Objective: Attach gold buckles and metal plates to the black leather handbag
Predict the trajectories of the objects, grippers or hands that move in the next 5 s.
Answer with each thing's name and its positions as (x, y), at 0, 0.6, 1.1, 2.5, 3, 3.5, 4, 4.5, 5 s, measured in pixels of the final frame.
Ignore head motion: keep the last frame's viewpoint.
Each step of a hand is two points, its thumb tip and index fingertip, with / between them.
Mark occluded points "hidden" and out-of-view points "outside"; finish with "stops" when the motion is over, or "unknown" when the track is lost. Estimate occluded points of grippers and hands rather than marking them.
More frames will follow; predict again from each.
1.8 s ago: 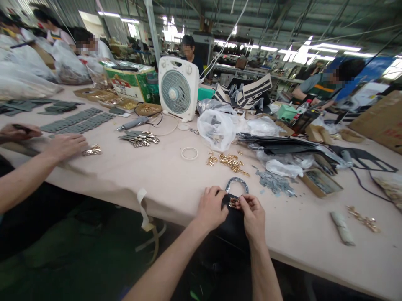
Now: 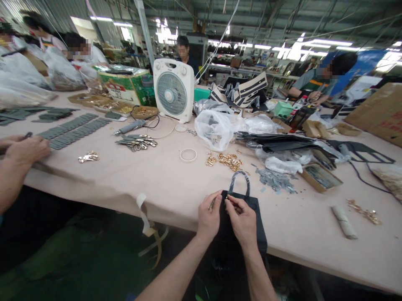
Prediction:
gold buckle: hidden hidden (246, 174) (251, 216) (255, 209) (259, 203) (258, 205) stops
left hand: (221, 196)/(223, 192) (218, 196)/(221, 189) (219, 197)/(223, 195) (246, 203)/(239, 208) (252, 193)/(254, 203) (253, 219)/(245, 197) (258, 219)/(244, 192) (258, 218)/(243, 195) (249, 205)/(245, 200)
right hand: (227, 201)/(227, 197) (240, 193)/(236, 187) (244, 174)/(244, 176) (253, 218)/(251, 218) (251, 211)/(246, 206) (259, 205)/(260, 207) (258, 208)/(258, 204) (257, 208)/(257, 206) (256, 209)/(257, 208)

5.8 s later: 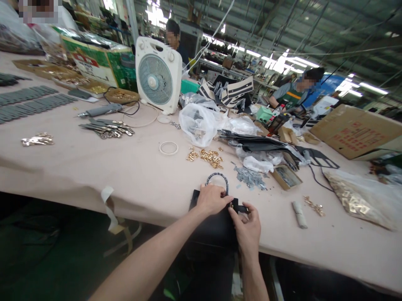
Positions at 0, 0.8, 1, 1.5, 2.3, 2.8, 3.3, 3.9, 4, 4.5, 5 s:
black leather handbag panel: (215, 219) (212, 215) (206, 214) (206, 213) (211, 218) (211, 216) (212, 212) (210, 208) (209, 206) (209, 217) (212, 220)
gold buckle: (231, 205) (231, 199) (226, 195) (223, 196) (226, 199) (226, 205) (227, 210) hidden hidden hidden hidden
gold turn-lock clasp: hidden hidden hidden hidden hidden hidden hidden hidden hidden (202, 142) (217, 193)
left hand: (233, 198)/(224, 201) (207, 196)/(205, 177) (199, 182)/(202, 181) (197, 177)/(198, 186) (198, 182)/(201, 188) (200, 183)/(204, 188) (202, 184)/(205, 191) (201, 185)/(204, 191) (201, 186)/(204, 192) (201, 181)/(204, 186) (200, 180)/(198, 175)
right hand: (232, 209)/(242, 203) (230, 202)/(228, 198) (226, 197)/(224, 195) (234, 173)/(232, 170) (223, 175)/(222, 173) (209, 164)/(210, 153) (207, 171)/(200, 170) (200, 151)/(193, 146) (196, 150)/(188, 143) (200, 144)/(197, 141) (215, 193)/(213, 190)

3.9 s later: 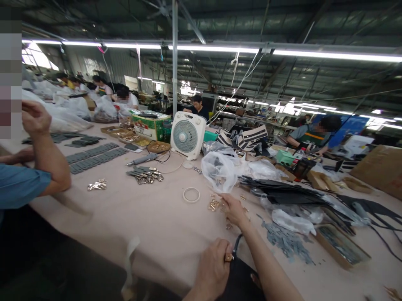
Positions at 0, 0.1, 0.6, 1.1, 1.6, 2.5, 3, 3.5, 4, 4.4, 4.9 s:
black leather handbag panel: (240, 283) (238, 279) (240, 300) outside (230, 288) (237, 293) stops
gold turn-lock clasp: hidden hidden (225, 191) (249, 264) (282, 299) outside outside outside outside outside outside
left hand: (229, 247)/(232, 256) (228, 247)/(232, 256) (228, 242)/(231, 249) (227, 240)/(224, 232) (273, 299)/(276, 281) outside outside outside outside outside outside
right hand: (224, 202)/(217, 196) (219, 199)/(211, 192) (224, 193)/(220, 189) (247, 264)/(244, 258) (288, 298)/(282, 293) outside outside outside outside outside outside

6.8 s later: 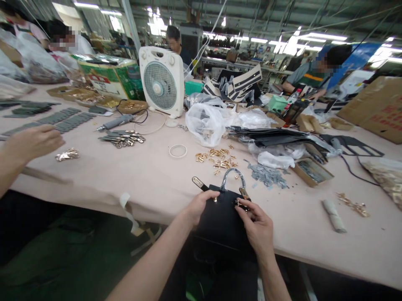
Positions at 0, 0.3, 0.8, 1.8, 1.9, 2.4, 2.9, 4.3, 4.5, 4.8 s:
black leather handbag panel: (225, 217) (222, 216) (222, 214) (226, 216) (226, 217) (227, 216) (227, 215) (235, 223) stops
gold buckle: (215, 200) (215, 197) (213, 196) (214, 197) (214, 198) (216, 198) (217, 197) (213, 201) (212, 204) (216, 213)
gold turn-lock clasp: (240, 203) (237, 200) (236, 199) (233, 200) (233, 200) (234, 199) hidden (232, 208) (234, 211) (242, 218)
right hand: (239, 208)/(240, 201) (237, 204)/(238, 197) (237, 204)/(235, 197) (236, 203)/(230, 197) (236, 203)/(230, 197) (236, 202)/(231, 197) (234, 201)/(230, 197) (213, 225)/(212, 206) (213, 230)/(211, 212) (220, 232)/(217, 223)

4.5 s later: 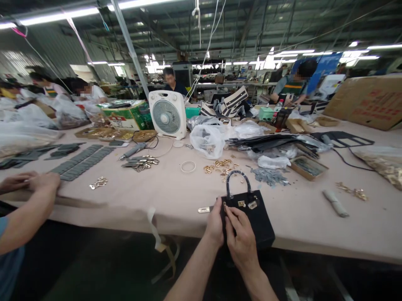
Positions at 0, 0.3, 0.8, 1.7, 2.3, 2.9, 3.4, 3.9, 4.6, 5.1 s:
black leather handbag panel: (246, 220) (248, 218) (263, 224) (271, 244) (238, 227) (237, 216) (240, 218) (241, 217) (243, 211) (242, 210)
gold buckle: (224, 204) (230, 209) (257, 217) hidden hidden hidden hidden hidden hidden hidden
gold turn-lock clasp: (242, 203) (247, 205) (266, 208) hidden hidden hidden hidden hidden hidden hidden
left hand: (220, 196)/(227, 200) (221, 201)/(230, 200) (252, 237)/(258, 208) (240, 212)/(231, 198) (219, 202)/(212, 197) (220, 200)/(215, 192) (240, 209)/(239, 198) (240, 207)/(238, 197) (246, 202)/(244, 195) (245, 201)/(243, 193)
right hand: (228, 221)/(224, 206) (234, 217)/(230, 211) (255, 248)/(262, 219) (316, 244)/(311, 233) (261, 211)/(260, 204) (257, 203)/(259, 201) (255, 202)/(258, 200) (253, 207)/(242, 202) (282, 190)/(278, 188) (275, 177)/(274, 179)

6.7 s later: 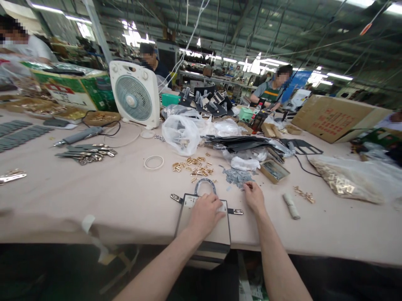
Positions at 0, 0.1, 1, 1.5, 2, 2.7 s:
small gray metal plate: (245, 185) (246, 185) (226, 206) (220, 207) stops
right hand: (245, 184)/(243, 184) (246, 185)/(244, 183) (229, 206)/(229, 202) (222, 206)/(221, 203) (221, 206)/(220, 206) (245, 185)/(244, 185)

